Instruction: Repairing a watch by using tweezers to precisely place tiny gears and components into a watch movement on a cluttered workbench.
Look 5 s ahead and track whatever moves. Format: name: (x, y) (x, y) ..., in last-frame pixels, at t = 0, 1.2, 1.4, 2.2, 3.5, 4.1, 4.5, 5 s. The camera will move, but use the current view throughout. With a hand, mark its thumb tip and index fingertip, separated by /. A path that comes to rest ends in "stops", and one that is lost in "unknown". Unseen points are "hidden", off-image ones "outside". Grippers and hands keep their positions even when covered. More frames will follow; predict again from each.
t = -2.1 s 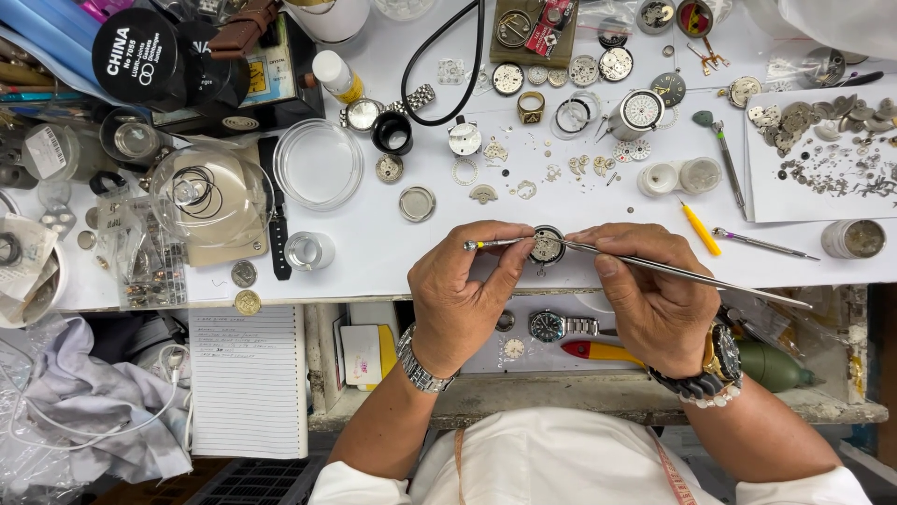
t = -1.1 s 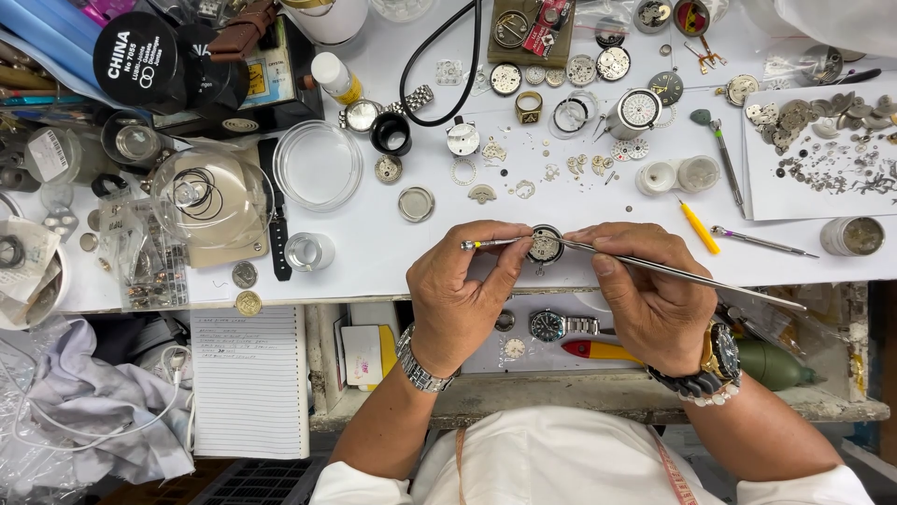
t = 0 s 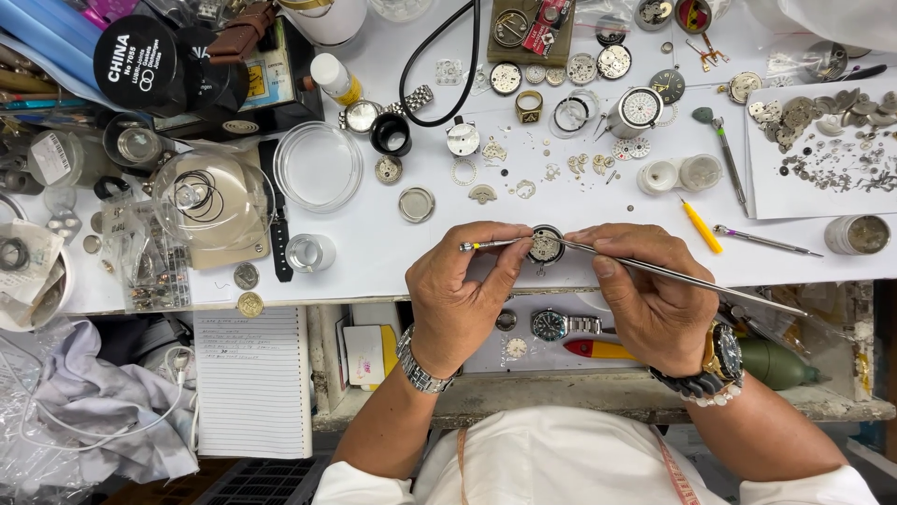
long steel tweezers: (683, 278) (682, 278) (683, 278) (685, 279) (602, 285) (588, 262) (610, 276) (650, 298)
right hand: (602, 258)/(604, 248) (600, 260)/(604, 247) (601, 260)/(604, 247) (601, 261)/(604, 248) (540, 291)/(579, 246) (550, 262)/(557, 226) (559, 269)/(590, 246) (623, 283)/(642, 233)

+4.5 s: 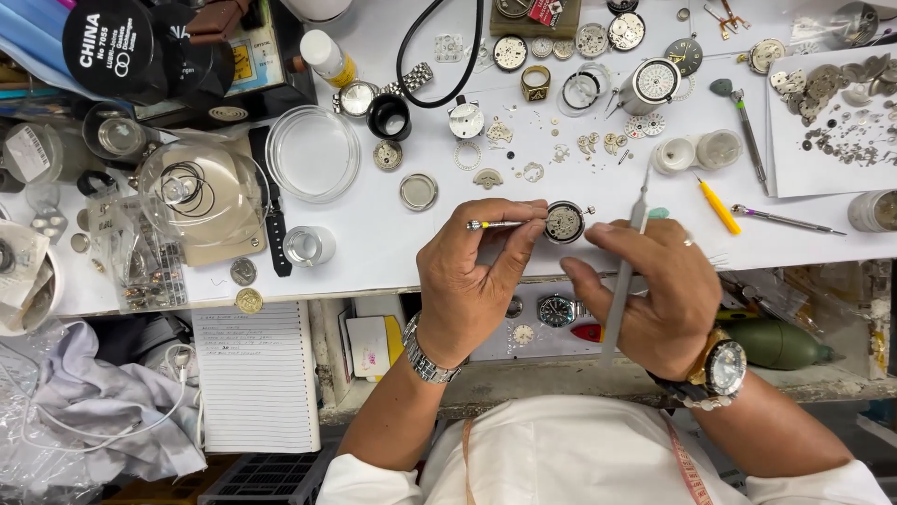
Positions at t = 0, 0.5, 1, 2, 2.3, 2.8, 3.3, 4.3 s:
long steel tweezers: (626, 261) (670, 284) (683, 298) (673, 308) (674, 309) (694, 311) (698, 306) (684, 300)
small screwdriver with yellow band: (500, 224) (502, 239) (504, 238) (506, 233) (507, 233) (505, 236) (505, 241) (518, 232)
left hand: (534, 227)/(526, 210) (537, 238)/(529, 223) (538, 241)/(533, 225) (543, 234)/(536, 219) (543, 233)/(536, 218) (544, 233)/(535, 227) (542, 244)/(536, 235) (553, 227)/(546, 218)
right hand: (571, 255)/(605, 230) (641, 268)/(662, 215) (636, 266)/(657, 233) (611, 268)/(607, 257) (609, 268)/(608, 257) (621, 268)/(623, 257) (619, 266)/(622, 258) (612, 256)/(611, 250)

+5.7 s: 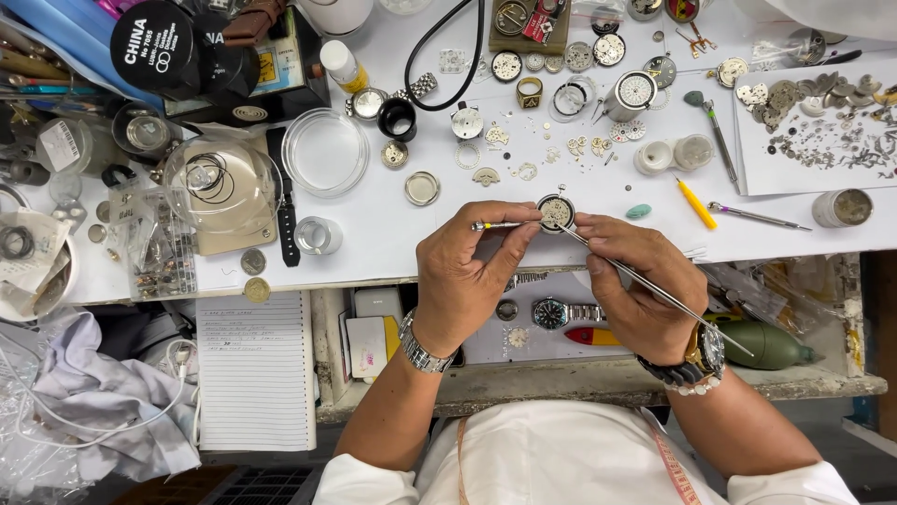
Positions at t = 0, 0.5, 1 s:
long steel tweezers: (656, 289) (722, 347) (803, 418)
left hand: (533, 222)/(529, 210) (485, 318)/(489, 307) (413, 499)/(422, 502)
right hand: (592, 253)/(594, 245) (884, 467)/(846, 442) (859, 470)/(731, 442)

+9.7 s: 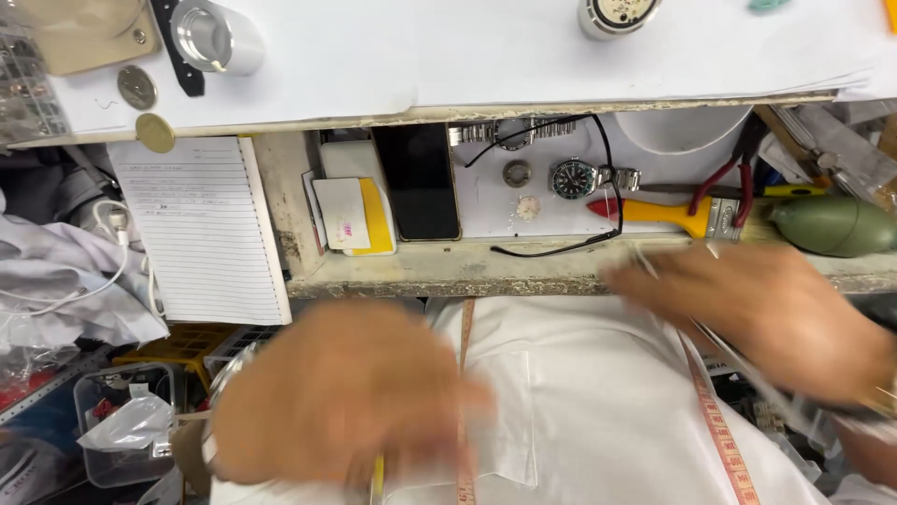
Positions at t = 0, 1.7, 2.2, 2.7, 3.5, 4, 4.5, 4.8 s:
long steel tweezers: (708, 334) hidden hidden (615, 235) (765, 223) (770, 198) (849, 278) outside
small screwdriver with yellow band: (378, 474) hidden hidden (417, 77) (471, 82) (432, 48) outside outside
steel wristwatch with dark dial: (576, 178) (576, 178) (576, 178) (579, 180) hidden hidden (744, 147) (744, 147)
right hand: (703, 294)/(642, 273) outside/(832, 500) (851, 492)/(867, 489) (613, 212)/(590, 200) (763, 186)/(743, 197) (762, 157)/(744, 168) (788, 253)/(772, 196) outside

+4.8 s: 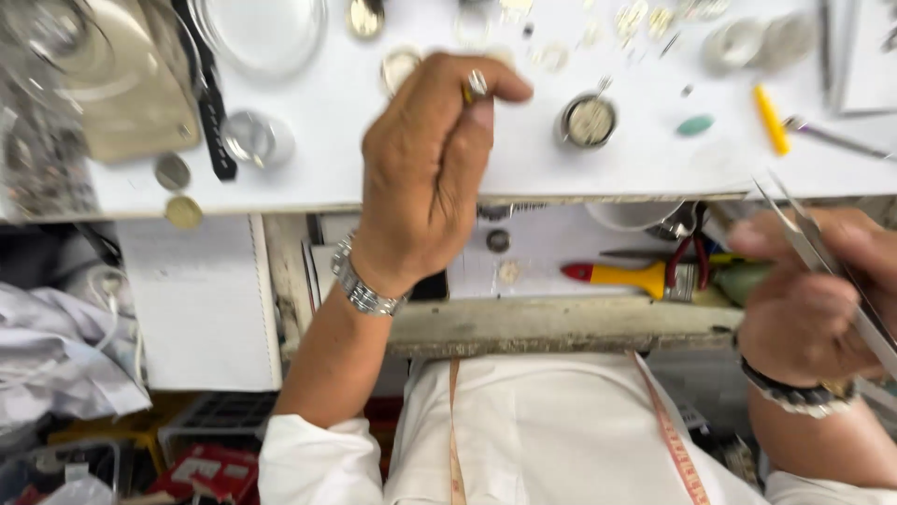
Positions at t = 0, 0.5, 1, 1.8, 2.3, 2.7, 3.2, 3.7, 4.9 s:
long steel tweezers: (827, 274) (713, 145) (680, 156) (670, 161) (679, 157) (671, 156) (806, 144) (790, 164) (765, 191)
small screwdriver with yellow band: (469, 91) (528, 107) (518, 119) (511, 123) (517, 121) (512, 112) (484, 89) (504, 116) (583, 124)
round watch movement with black rim: (590, 121) (584, 124) (579, 133) (576, 137) (573, 136) (570, 136) (692, 99) (682, 111) (646, 127)
cylindrical metal movement holder: (584, 125) (579, 131) (575, 139) (574, 140) (570, 140) (570, 138) (562, 119) (553, 140) (594, 141)
left hand: (478, 105)/(515, 89) (602, 160)/(552, 90) (585, 177)/(566, 91) (590, 186)/(535, 108) (580, 170)/(563, 94) (577, 167)/(563, 89) (581, 148)/(523, 97) (573, 173)/(527, 107) (653, 185)/(613, 107)
right hand: (836, 290)/(835, 227) (648, 124)/(666, 90) (618, 139)/(623, 123) (618, 127)/(621, 128) (616, 137)/(622, 122) (611, 143)/(617, 118) (719, 120)/(738, 114) (728, 121)/(725, 130) (682, 151)/(692, 163)

